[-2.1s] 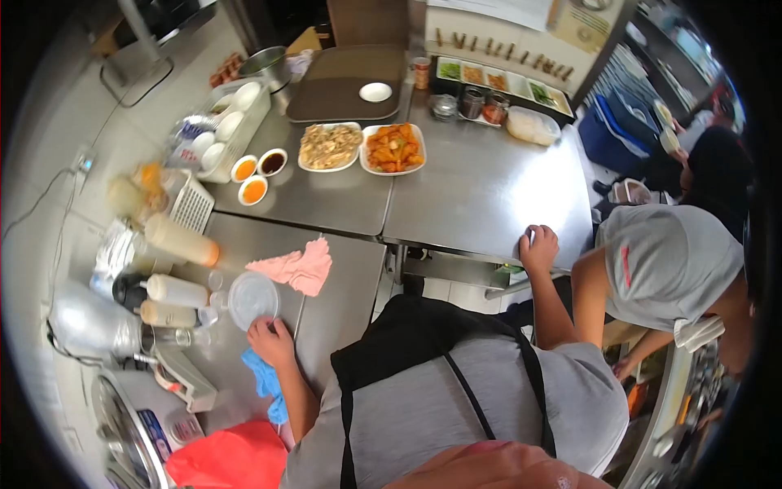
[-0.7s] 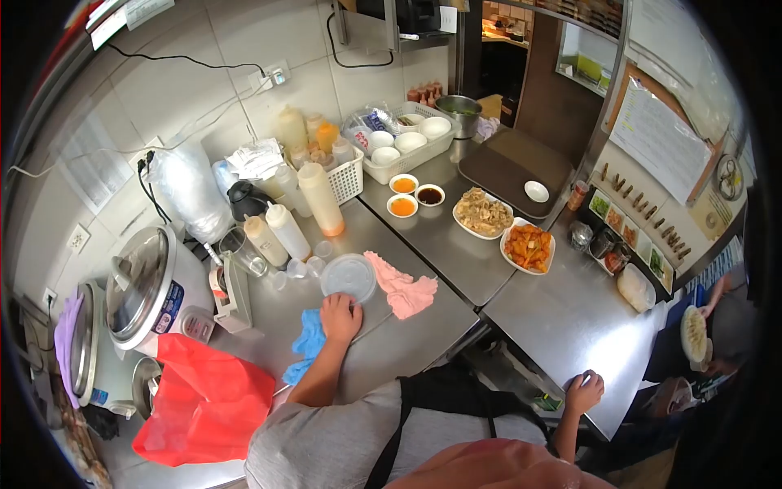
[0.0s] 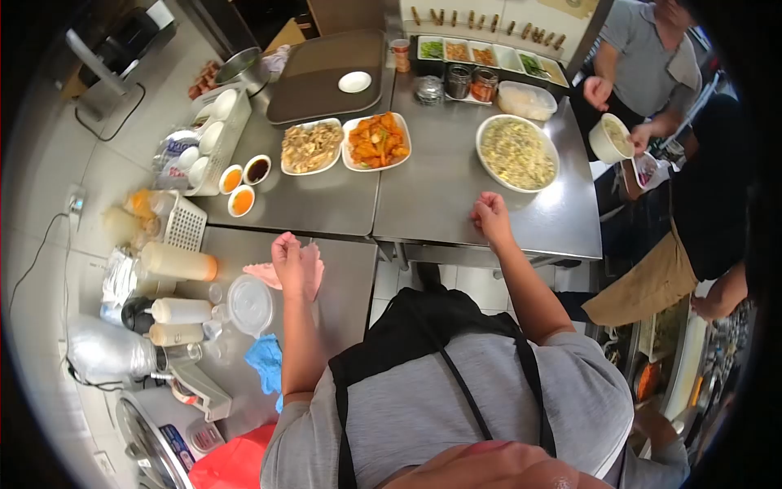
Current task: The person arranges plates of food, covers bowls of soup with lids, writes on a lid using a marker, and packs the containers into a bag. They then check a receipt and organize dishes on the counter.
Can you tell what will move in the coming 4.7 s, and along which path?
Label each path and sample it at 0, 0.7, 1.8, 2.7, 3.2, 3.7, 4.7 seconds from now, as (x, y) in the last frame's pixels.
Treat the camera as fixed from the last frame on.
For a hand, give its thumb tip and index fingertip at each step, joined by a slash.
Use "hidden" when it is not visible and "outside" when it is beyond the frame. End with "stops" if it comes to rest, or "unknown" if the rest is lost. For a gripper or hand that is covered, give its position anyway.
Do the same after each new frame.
large white bowl of fried rice: (517, 153) (508, 158) (420, 184) (334, 190) (335, 190) (335, 190) (321, 192)
white plate of pale sliced meat: (312, 147) (312, 147) (303, 136) (294, 131) (298, 129) (291, 129) (291, 132)
white plate of orange stir-fry: (376, 142) (376, 142) (376, 142) (376, 142) (366, 122) (352, 124) (348, 116)
left hand: (293, 239)/(291, 236) (326, 229)/(326, 225) (298, 157)/(311, 154) (281, 179)/(289, 177) (280, 143)/(291, 148) (275, 142)/(287, 144) (276, 186)/(279, 184)
right hand: (478, 204)/(485, 193) (529, 190)/(530, 182) (465, 195)/(456, 175) (402, 154)/(402, 151) (391, 125)/(393, 113) (383, 131)/(377, 129) (400, 40)/(398, 38)

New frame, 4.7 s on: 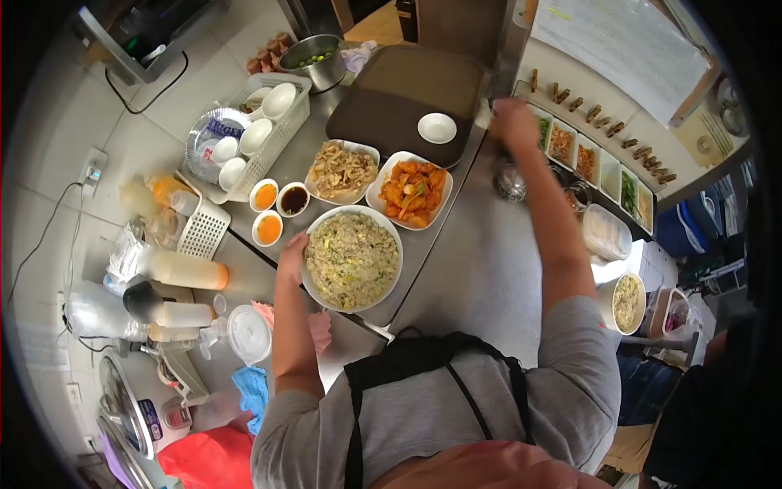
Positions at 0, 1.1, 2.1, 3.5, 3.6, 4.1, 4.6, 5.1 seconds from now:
large white bowl of fried rice: (351, 258) (357, 264) (344, 286) (377, 296) (376, 295) (380, 294) (382, 292) (384, 289)
brown-handled serving spoon: hidden (357, 215) (346, 239) hidden hidden hidden (330, 320) (339, 335)
pink cloth: (315, 329) (315, 329) (438, 328) (444, 292) (444, 308) (444, 313) stops
left hand: (305, 235)/(311, 228) (306, 253)/(313, 247) (344, 297)/(342, 289) (371, 246)/(364, 245) (372, 246)/(364, 244) (367, 244)/(360, 245) (361, 246)/(353, 248) (349, 254)/(345, 257)
right hand: (504, 112)/(503, 107) (361, 196)/(366, 196) (432, 287)/(432, 275) (406, 255)/(410, 253) (419, 273)/(423, 265) (424, 266)/(431, 263) (440, 287)/(437, 285) (436, 279)/(432, 277)

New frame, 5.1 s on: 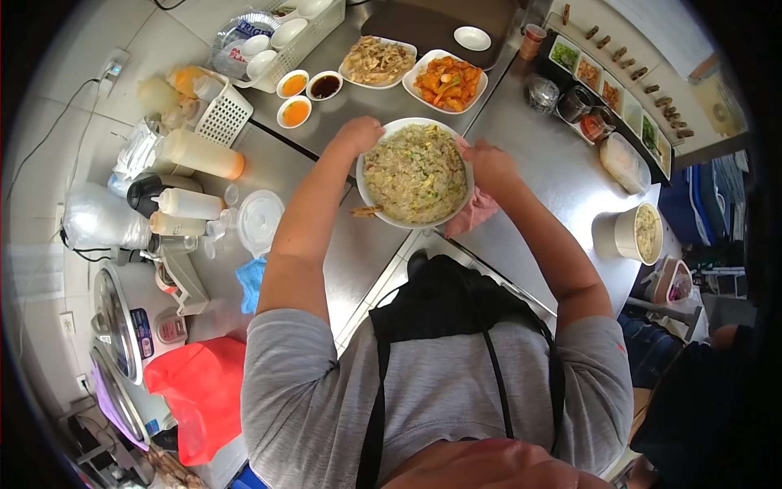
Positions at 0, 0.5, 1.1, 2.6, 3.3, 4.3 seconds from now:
large white bowl of fried rice: (414, 172) (414, 174) (392, 152) (375, 133) stops
paper tub of fried rice: (640, 232) (640, 232) (640, 232) (642, 239) (399, 255) (313, 275)
brown-handled serving spoon: (365, 211) (390, 229) (438, 181) hidden (433, 126) (433, 126)
pink cloth: (473, 208) (479, 200) (449, 208) (632, 278) (485, 264) (488, 100)
left hand: (383, 131)/(377, 137) (367, 147)/(370, 162) (353, 179)/(370, 182) (623, 240)/(618, 244) (385, 283)/(394, 277) (278, 297)/(281, 287)
right hand: (472, 159)/(467, 159) (463, 143)/(460, 147) (450, 150)/(441, 153) (629, 281)/(636, 271) (512, 268)/(501, 259) (485, 110)/(488, 94)

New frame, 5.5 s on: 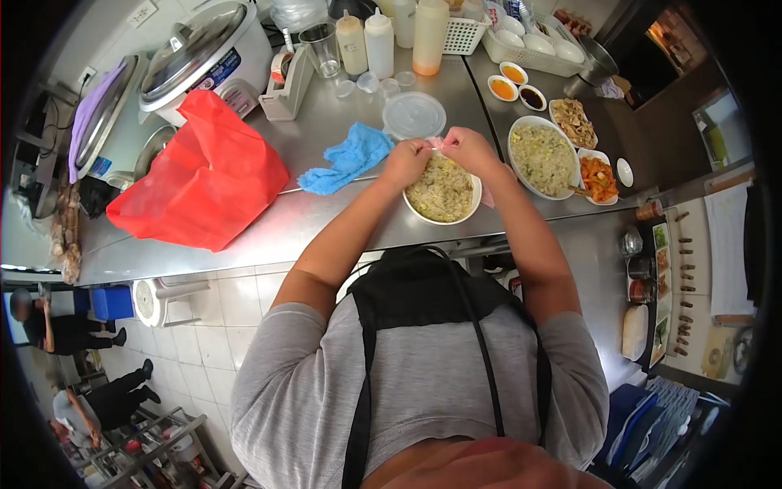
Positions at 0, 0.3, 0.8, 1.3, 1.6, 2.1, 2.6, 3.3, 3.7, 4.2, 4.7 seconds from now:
paper tub of fried rice: (442, 188) (442, 186) (444, 187) (446, 189) (445, 188) (454, 189) (459, 187) stops
pink cloth: (481, 181) (481, 166) (482, 181) (491, 185) (489, 185) (497, 166) (500, 169) (503, 167) (506, 166) (503, 172) (493, 159)
left hand: (429, 151)/(428, 153) (428, 151)/(428, 153) (427, 150)/(425, 152) (447, 146)/(443, 149) (447, 148)/(441, 147) (439, 151)/(430, 149) (441, 152)/(435, 153) (459, 151)/(453, 153) (443, 147)/(438, 148) (461, 147)/(457, 148) (459, 148)/(455, 149)
right hand: (444, 150)/(448, 145) (454, 131)/(459, 132) (456, 155)/(465, 155) (467, 156)/(462, 150) (478, 171)/(471, 165) (495, 166)/(486, 157) (499, 172)/(491, 167) (505, 172)/(499, 172) (514, 163)/(505, 161) (504, 183)/(495, 182) (498, 178)/(494, 176)

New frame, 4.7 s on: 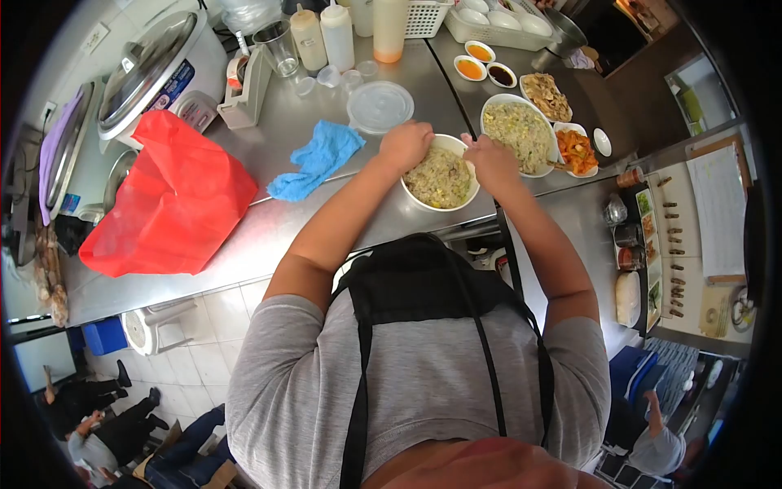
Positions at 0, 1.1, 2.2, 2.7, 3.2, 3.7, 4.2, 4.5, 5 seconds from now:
paper tub of fried rice: (441, 174) (439, 177) (436, 128) stops
pink cloth: (470, 147) (479, 157) (457, 173) (457, 182) (283, 159) stops
blue cloth: (318, 159) (318, 159) (304, 168) (381, 203) (273, 115) (271, 136) stops
clear round plastic lid: (380, 108) (380, 108) (380, 108) (380, 108) (379, 106) (357, 189) (376, 156) (351, 153) (364, 157)
clear round plastic lid: hidden hidden hidden hidden hidden (354, 188) (374, 155) (347, 153) (360, 156)
left hand: (431, 136)/(426, 137) (445, 140)/(443, 140) (356, 141)/(339, 119) (379, 217)/(398, 209) (252, 138)/(249, 117) (319, 207)/(328, 177) (342, 172)/(329, 162) (356, 163)/(352, 167) (359, 171)/(356, 171)
right hand: (474, 162)/(471, 160) (484, 161)/(473, 159) (466, 165)/(469, 158) (455, 184)/(460, 170) (337, 139)/(347, 118) (361, 233)/(353, 199) (375, 191)/(376, 174) (355, 183)/(362, 167) (364, 181)/(364, 180)

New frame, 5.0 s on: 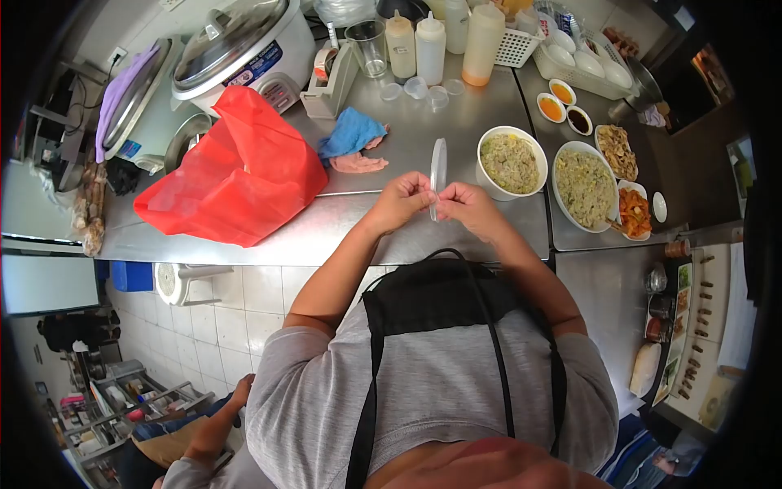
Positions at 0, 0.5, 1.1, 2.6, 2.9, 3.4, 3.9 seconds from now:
paper tub of fried rice: (511, 163) (511, 163) (511, 163) (511, 162) (509, 161) (494, 201) (492, 215)
clear round plastic lid: (439, 177) (452, 176) (470, 152) (507, 161) (505, 162) (490, 203) (489, 217)
clear round plastic lid: (436, 177) (450, 176) (425, 143) stops
left hand: (434, 194)/(431, 192) (439, 195)/(436, 190) (401, 155)/(401, 150) (498, 170)/(489, 145) (496, 166)/(489, 143) (482, 181)/(484, 160) (479, 200)/(483, 175)
right hand: (438, 204)/(437, 203) (437, 196)/(439, 199) (486, 174)/(486, 178) (542, 162)/(547, 156) (542, 164)/(544, 160) (529, 191)/(528, 188) (526, 195)/(524, 194)

